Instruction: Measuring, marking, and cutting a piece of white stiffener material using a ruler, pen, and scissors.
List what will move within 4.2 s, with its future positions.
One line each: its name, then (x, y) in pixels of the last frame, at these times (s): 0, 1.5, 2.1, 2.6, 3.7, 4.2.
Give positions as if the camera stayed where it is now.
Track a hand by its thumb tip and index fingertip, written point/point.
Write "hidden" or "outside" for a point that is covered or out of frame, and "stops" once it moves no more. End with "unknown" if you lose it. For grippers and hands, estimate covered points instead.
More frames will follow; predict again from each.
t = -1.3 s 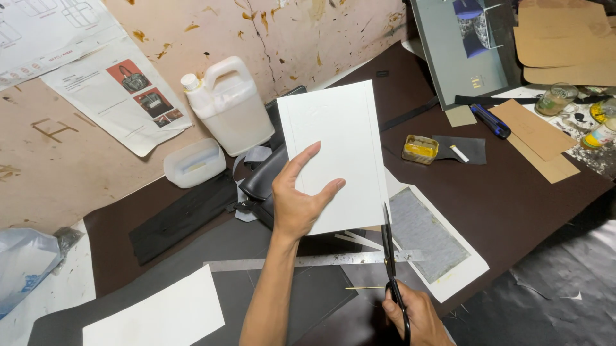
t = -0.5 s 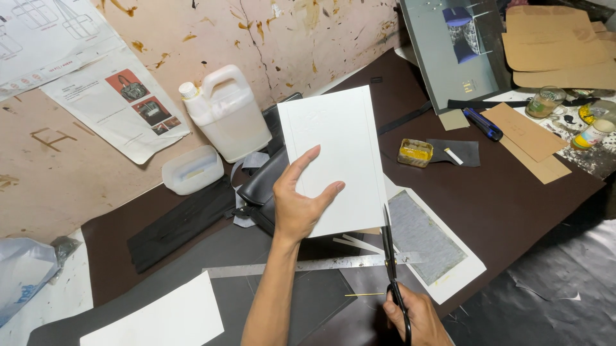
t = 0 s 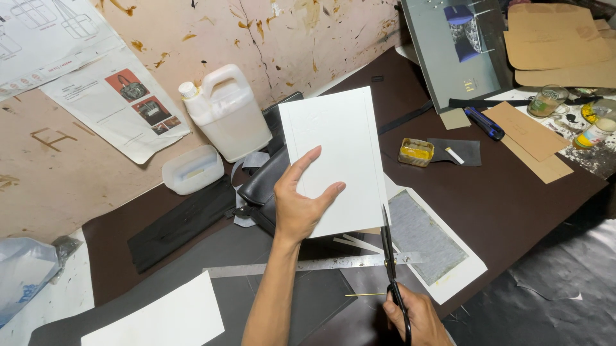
white rectangular stiffener sheet: (335, 162) (331, 164) (329, 165) (329, 165) (340, 177) (339, 178)
left hand: (342, 184)/(319, 150) (339, 186)/(317, 153) (337, 187)/(315, 153) (337, 187)/(315, 154) (347, 198)/(326, 165) (346, 198)/(325, 165)
right hand: (386, 300)/(393, 314) (384, 300)/(390, 313) (381, 299)/(389, 315) (379, 297)/(389, 316) (379, 290)/(388, 308) (378, 289)/(387, 311)

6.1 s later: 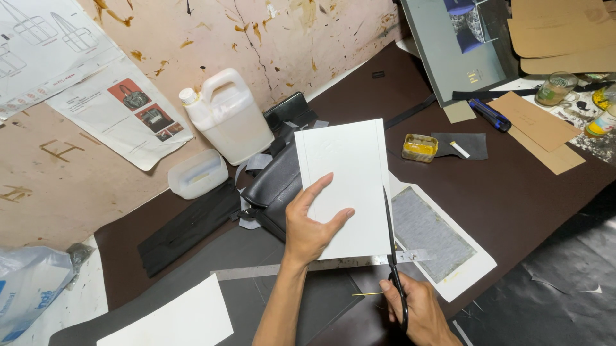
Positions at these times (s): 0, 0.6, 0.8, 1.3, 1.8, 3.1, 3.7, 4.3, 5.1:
white rectangular stiffener sheet: (346, 190) (356, 201) (356, 201) (356, 201) (362, 210) (370, 222) (371, 223) (365, 228) (361, 268)
large black scissors: (394, 259) (400, 251) (400, 251) (399, 250) (404, 245) (409, 235) (409, 235) (443, 211) (423, 207)
left hand: (352, 210)/(330, 176) (360, 222)/(341, 186) (360, 222)/(341, 187) (360, 222)/(341, 187) (366, 230)/(349, 194) (372, 242)/(356, 205) (373, 243)/(356, 206) (368, 248)/(354, 212) (330, 269)/(343, 209)
right hand: (382, 281)/(392, 306) (388, 272)/(389, 292) (388, 272)/(389, 292) (387, 271)/(392, 296) (390, 267)/(394, 292) (395, 258)/(386, 271) (395, 257)/(389, 274) (425, 233)/(418, 257) (414, 246)/(423, 243)

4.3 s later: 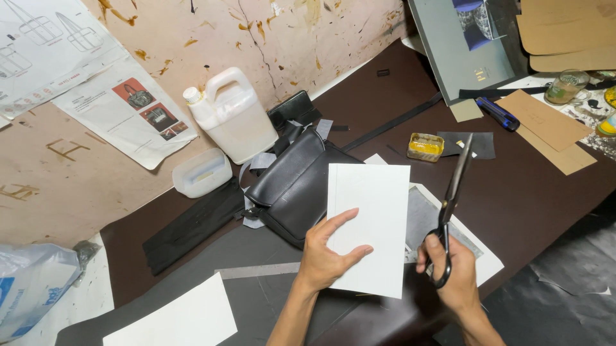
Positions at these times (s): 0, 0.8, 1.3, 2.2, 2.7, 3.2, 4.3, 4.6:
white rectangular stiffener sheet: (368, 229) (364, 268) (391, 180) (311, 170) (313, 170) (317, 170) stops
large black scissors: (448, 211) (428, 207) (449, 210) (390, 264) (383, 273) (384, 270) stops
left hand: (371, 249)/(357, 212) (332, 269)/(346, 209) (381, 243)/(322, 198) (326, 197)/(294, 159) (329, 196)/(297, 157) (333, 196)/(301, 157) (335, 198)/(304, 160) (337, 197)/(307, 158)
right hand: (429, 234)/(422, 258) (418, 247)/(427, 244) (399, 242)/(413, 250) (391, 293)/(383, 303) (380, 304)/(388, 315) (380, 302)/(388, 313) stops

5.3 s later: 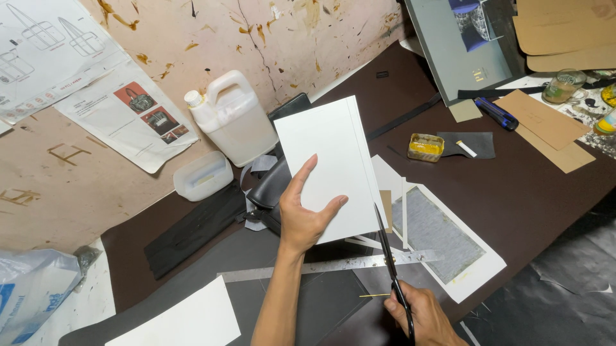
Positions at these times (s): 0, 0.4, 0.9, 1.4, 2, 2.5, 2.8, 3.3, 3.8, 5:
white rectangular stiffener sheet: (330, 171) (331, 171) (332, 171) (331, 171) (343, 182) (344, 182) (344, 182) (353, 191) (356, 195) (366, 210)
large black scissors: (391, 267) (391, 267) (392, 267) (391, 267) (394, 262) (394, 262) (394, 262) (398, 257) (400, 256) (405, 249)
left hand: (344, 197)/(314, 159) (345, 197)/(315, 158) (345, 196)/(316, 158) (345, 197)/(315, 160) (356, 210)/(327, 169) (357, 208)/(329, 168) (356, 209)/(328, 169) (364, 218)/(338, 177) (368, 222)/(342, 180) (376, 236)/(353, 193)
right hand: (385, 296)/(399, 311) (386, 294)/(398, 311) (386, 294)/(403, 311) (385, 294)/(403, 313) (386, 287)/(398, 307) (387, 286)/(401, 309) (386, 286)/(399, 310) (388, 281)/(399, 301) (389, 279)/(398, 298) (393, 271)/(394, 285)

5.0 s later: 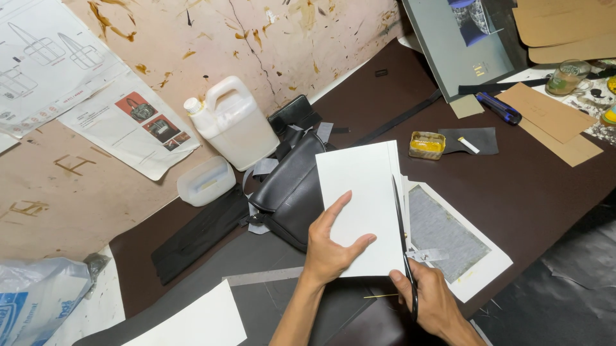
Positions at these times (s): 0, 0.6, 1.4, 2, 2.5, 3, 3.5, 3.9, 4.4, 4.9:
white rectangular stiffener sheet: (362, 211) (363, 212) (372, 223) (376, 227) (377, 229) (372, 230) (354, 298) (344, 331) (355, 311) (357, 311)
large black scissors: (404, 249) (405, 248) (411, 239) (415, 235) (416, 233) (416, 227) (389, 269) (358, 273) (383, 268) (385, 271)
left hand: (373, 237)/(349, 194) (374, 238)/(350, 196) (383, 249)/(360, 205) (386, 253)/(364, 208) (387, 255)/(367, 209) (384, 254)/(361, 211) (310, 261)/(299, 240) (304, 316)/(303, 315) (325, 227)/(310, 215) (322, 225)/(316, 215)
right hand: (392, 272)/(395, 286) (393, 269)/(400, 291) (398, 262)/(387, 266) (401, 258)/(394, 270) (402, 255)/(393, 262) (399, 256)/(405, 272) (390, 306)/(407, 298) (362, 303)/(375, 300) (380, 301)/(393, 298) (381, 300)/(396, 302)

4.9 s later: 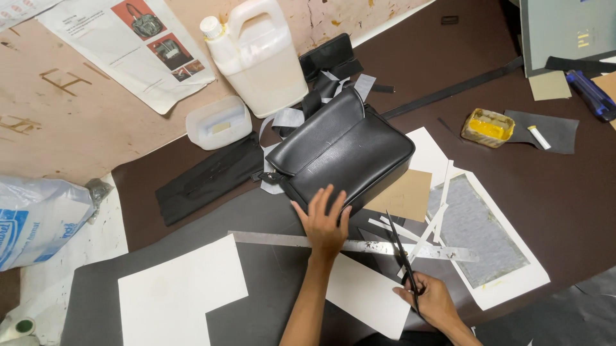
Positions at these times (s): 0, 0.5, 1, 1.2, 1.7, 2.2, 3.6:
white rectangular stiffener sheet: (367, 295) (367, 296) (365, 296) (363, 295) (361, 295) (359, 293) (369, 283)
large black scissors: (404, 261) (402, 262) (402, 262) (402, 261) (401, 262) (399, 263) (418, 261)
left hand: (349, 206)/(344, 194) (354, 204)/(353, 199) (344, 204)/(354, 197) (340, 203)/(357, 196) (351, 205)/(352, 195) (342, 207)/(359, 196) (322, 246)/(316, 233)

